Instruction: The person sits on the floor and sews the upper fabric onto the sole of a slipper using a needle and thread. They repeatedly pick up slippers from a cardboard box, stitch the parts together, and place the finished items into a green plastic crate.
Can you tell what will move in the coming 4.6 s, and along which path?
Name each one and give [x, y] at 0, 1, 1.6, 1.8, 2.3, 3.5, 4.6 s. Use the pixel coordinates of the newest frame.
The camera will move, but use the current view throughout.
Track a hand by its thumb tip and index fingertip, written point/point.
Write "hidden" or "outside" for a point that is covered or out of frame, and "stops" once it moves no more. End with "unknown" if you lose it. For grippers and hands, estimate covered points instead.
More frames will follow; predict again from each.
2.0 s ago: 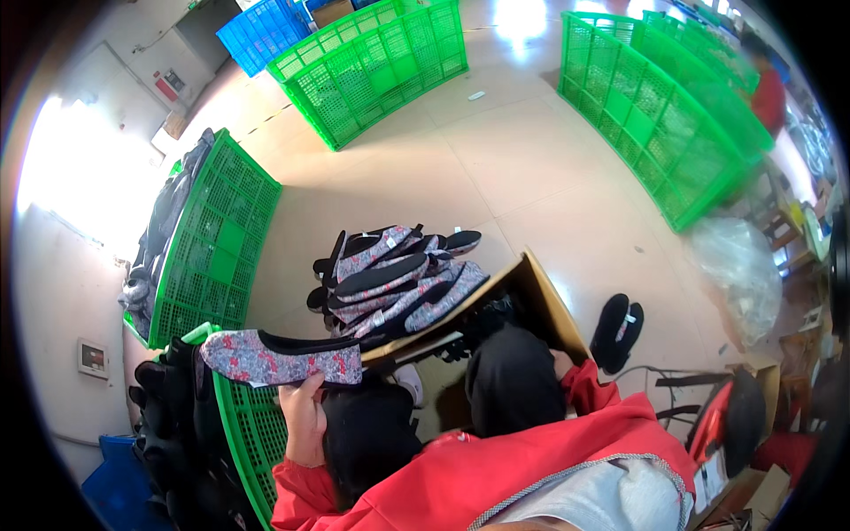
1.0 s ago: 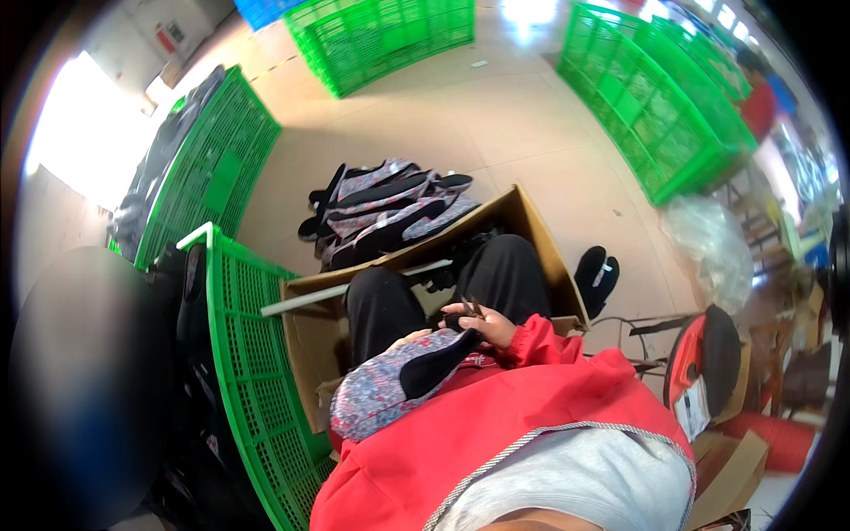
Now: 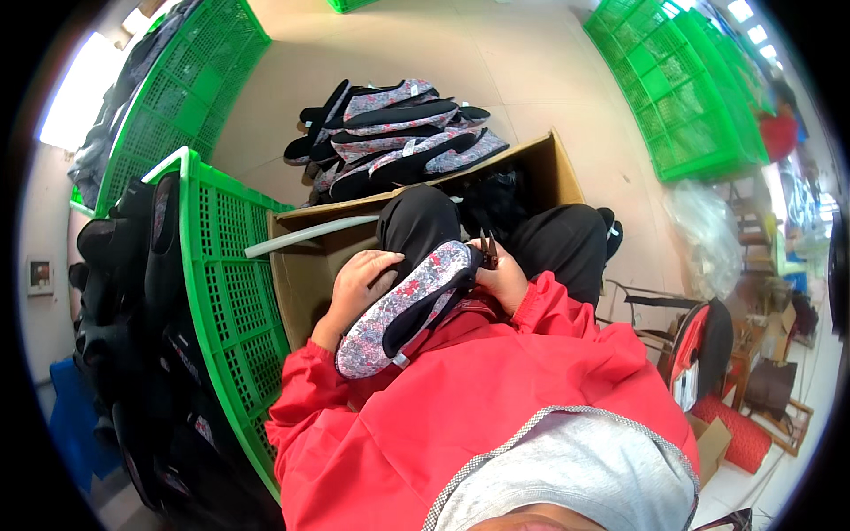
floral slipper with black sole: [405, 308] [422, 318] [429, 315] stops
left hand: [393, 275]/[398, 258] [471, 284]/[471, 265] [473, 250]/[471, 258] [475, 245]/[472, 252] [477, 244]/[475, 252] [480, 241]/[480, 248] [482, 242]/[482, 248]
right hand: [463, 268]/[464, 247] [463, 273]/[461, 252] [481, 263]/[471, 258] [507, 262]/[490, 266] [492, 269]/[485, 278] [485, 260]/[484, 269] [488, 257]/[484, 268]

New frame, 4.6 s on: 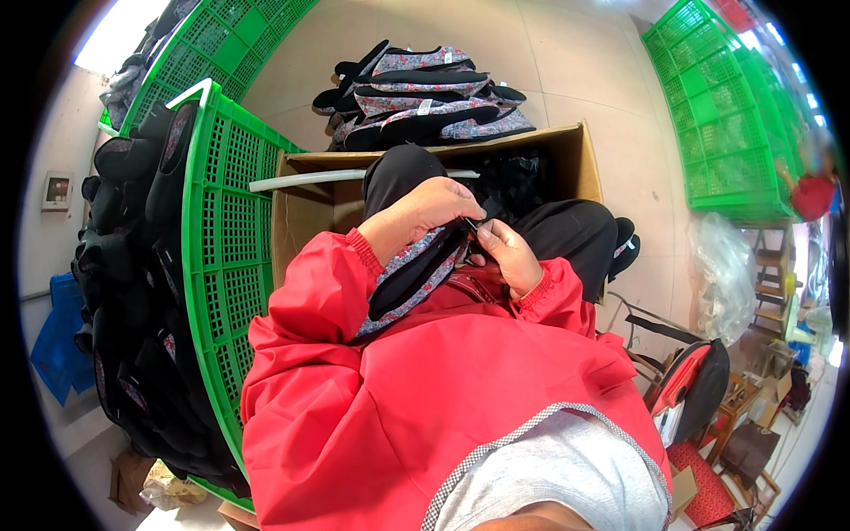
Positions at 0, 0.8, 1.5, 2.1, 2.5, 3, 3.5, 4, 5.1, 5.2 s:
floral slipper with black sole: [413, 276] [418, 273] [417, 282] [391, 269] [391, 267] [393, 265] [392, 266] [392, 266] [418, 278] [418, 278]
small dark thread snips: [475, 228] [481, 224] [486, 236] [479, 243] [470, 257] [470, 253] [465, 250] [463, 248] [492, 241] [491, 240]
left hand: [479, 212]/[478, 219] [476, 200]/[478, 209] [433, 251]/[432, 242] [449, 245]/[450, 241] [445, 257]/[443, 257] [443, 254]/[443, 249] [447, 258]/[447, 254] [448, 259]/[449, 256] [451, 203]/[455, 195] [447, 204]/[454, 196]
right hand: [481, 228]/[475, 239] [487, 227]/[483, 238] [497, 237]/[478, 238] [491, 242]/[474, 246] [484, 256]/[477, 268] [483, 250]/[478, 266] [474, 248]/[471, 263] [474, 247]/[471, 262] [502, 248]/[484, 247] [501, 250]/[484, 247]

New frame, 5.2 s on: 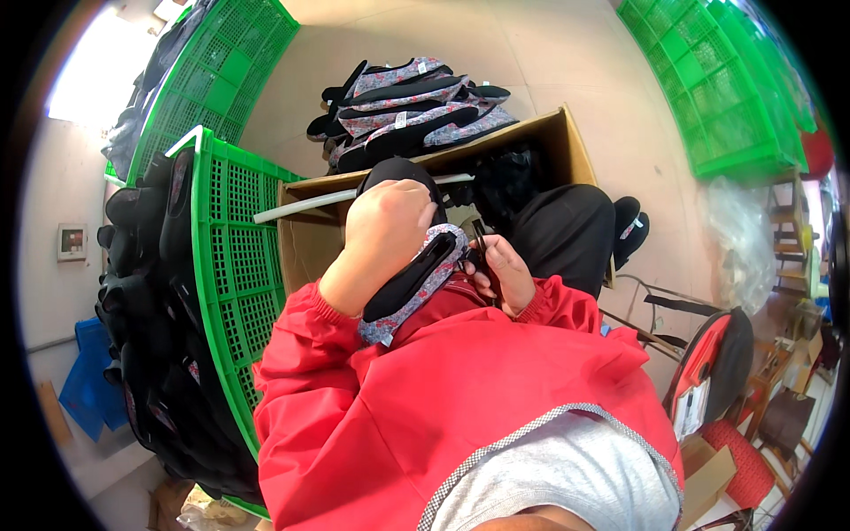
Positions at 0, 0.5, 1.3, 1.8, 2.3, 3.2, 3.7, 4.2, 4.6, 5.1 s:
floral slipper with black sole: [413, 284] [413, 294] [410, 281] [415, 282] [421, 242] [412, 286] [425, 286] [415, 278] [423, 286] [424, 289]
small dark thread snips: [479, 238] [465, 243] [447, 252] [454, 243] [443, 149] [415, 220] [448, 210] [467, 209] [459, 224] [472, 232]
left hand: [424, 209]/[431, 200] [437, 248]/[451, 236] [428, 242]/[433, 228] [421, 248]/[431, 223] [402, 201]/[409, 153] [386, 249]/[395, 233] [410, 257]/[433, 260] [404, 234]/[410, 225] [416, 231]/[410, 255] [422, 238]/[418, 241]
right hand: [490, 246]/[474, 246] [474, 251]/[462, 247] [448, 260]/[452, 248] [436, 252]/[450, 233] [443, 182]/[458, 155] [442, 246]/[424, 232] [433, 241]/[426, 232] [439, 224]/[441, 217] [434, 248]/[440, 230] [445, 253]/[462, 245]

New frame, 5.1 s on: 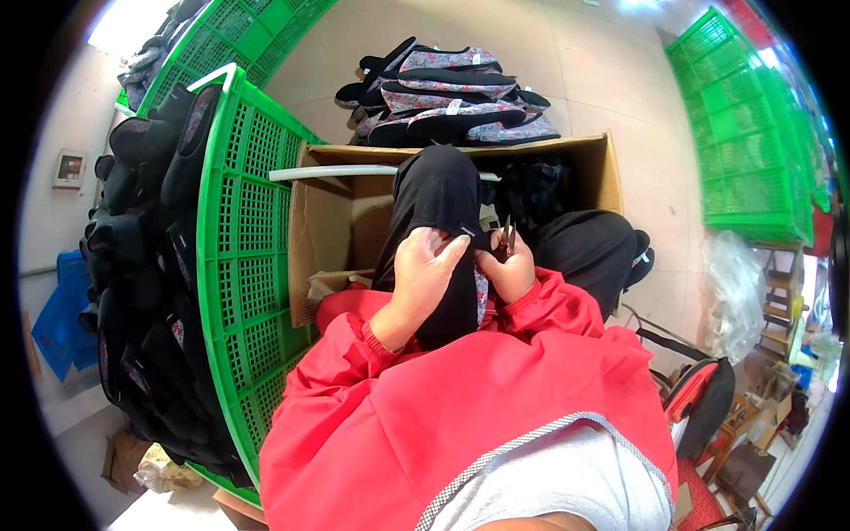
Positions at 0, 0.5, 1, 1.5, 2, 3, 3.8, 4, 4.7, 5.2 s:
floral slipper with black sole: [449, 285] [448, 281] [444, 276] [444, 280] [443, 282] [388, 233] [404, 225] [406, 225] [402, 252] [407, 241]
small dark thread snips: [507, 238] [510, 240] [508, 241] [504, 243] [498, 244] [496, 243] [530, 236] [525, 238] [494, 248] [495, 225]
left hand: [461, 234]/[454, 236] [436, 229]/[441, 242] [386, 231]/[375, 216] [420, 247]/[406, 244] [399, 253]/[391, 255] [346, 214]/[349, 201] [367, 225]/[361, 216] [379, 227]/[356, 211] [401, 246]/[400, 238] [419, 228]/[424, 222]
right hand: [476, 253]/[494, 248] [475, 252]/[494, 249] [474, 251]/[492, 248] [473, 256]/[489, 245] [474, 251]/[483, 253] [483, 251]/[481, 230] [504, 242]/[507, 242] [493, 238]/[497, 238] [468, 242]/[474, 243] [488, 227]/[480, 215]

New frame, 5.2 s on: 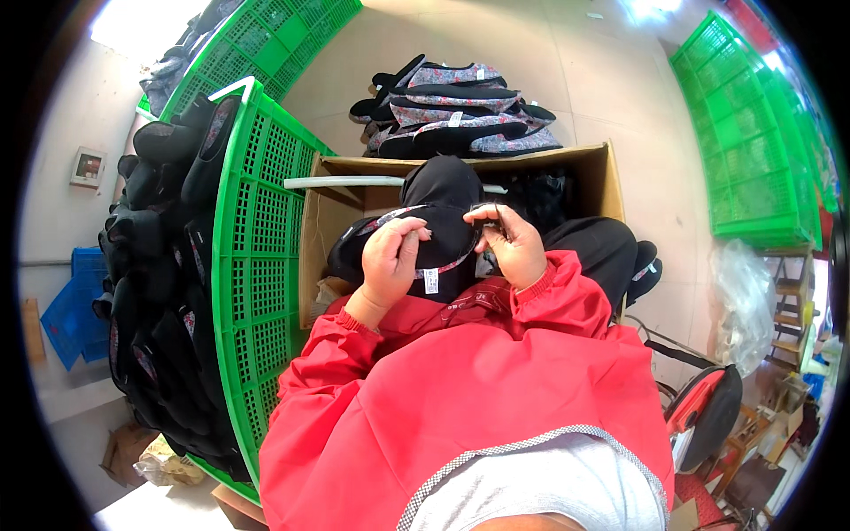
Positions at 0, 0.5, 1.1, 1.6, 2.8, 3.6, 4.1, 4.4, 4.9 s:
floral slipper with black sole: [405, 243] [410, 262] [419, 270] [421, 279] stops
small dark thread snips: [489, 228] [486, 231] [503, 247] [515, 248] [483, 257] [479, 259] [480, 259] [480, 259] [505, 261]
left hand: [415, 231]/[421, 225] [419, 233]/[425, 228] [467, 255]/[466, 240] [466, 239]/[462, 240] [474, 236]/[470, 241] [474, 237]/[472, 239] [474, 236]/[472, 239] [475, 234]/[472, 236] [467, 226]/[472, 195]
right hand: [482, 230]/[473, 218] [463, 253]/[460, 230] [476, 265]/[475, 250] [494, 265]/[487, 250] [495, 269]/[480, 250] [489, 270]/[476, 254] [490, 269]/[476, 253] [490, 266]/[479, 253] [491, 285]/[485, 252]

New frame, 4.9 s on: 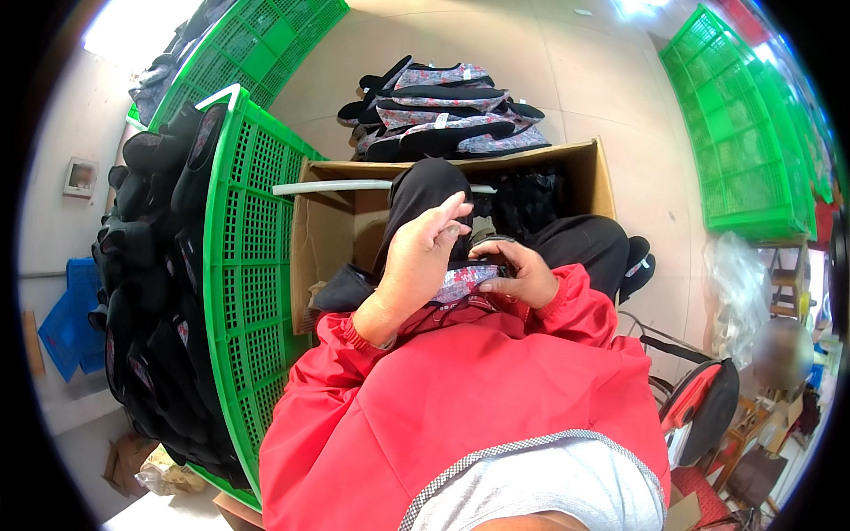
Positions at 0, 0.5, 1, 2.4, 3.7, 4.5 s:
floral slipper with black sole: [414, 285] [421, 268] [397, 261] [405, 260] stops
small dark thread snips: [495, 263] [501, 244] [487, 213] [447, 223] [430, 235] [432, 234]
left hand: [456, 229]/[459, 198] [453, 274]/[450, 211] [387, 203]/[403, 191] [399, 214]/[421, 201] stops
right hand: [481, 288]/[474, 254] [471, 262]/[466, 243] [465, 215]/[462, 228] [430, 220]/[431, 224] [424, 243]/[425, 229] [430, 239]/[428, 231]

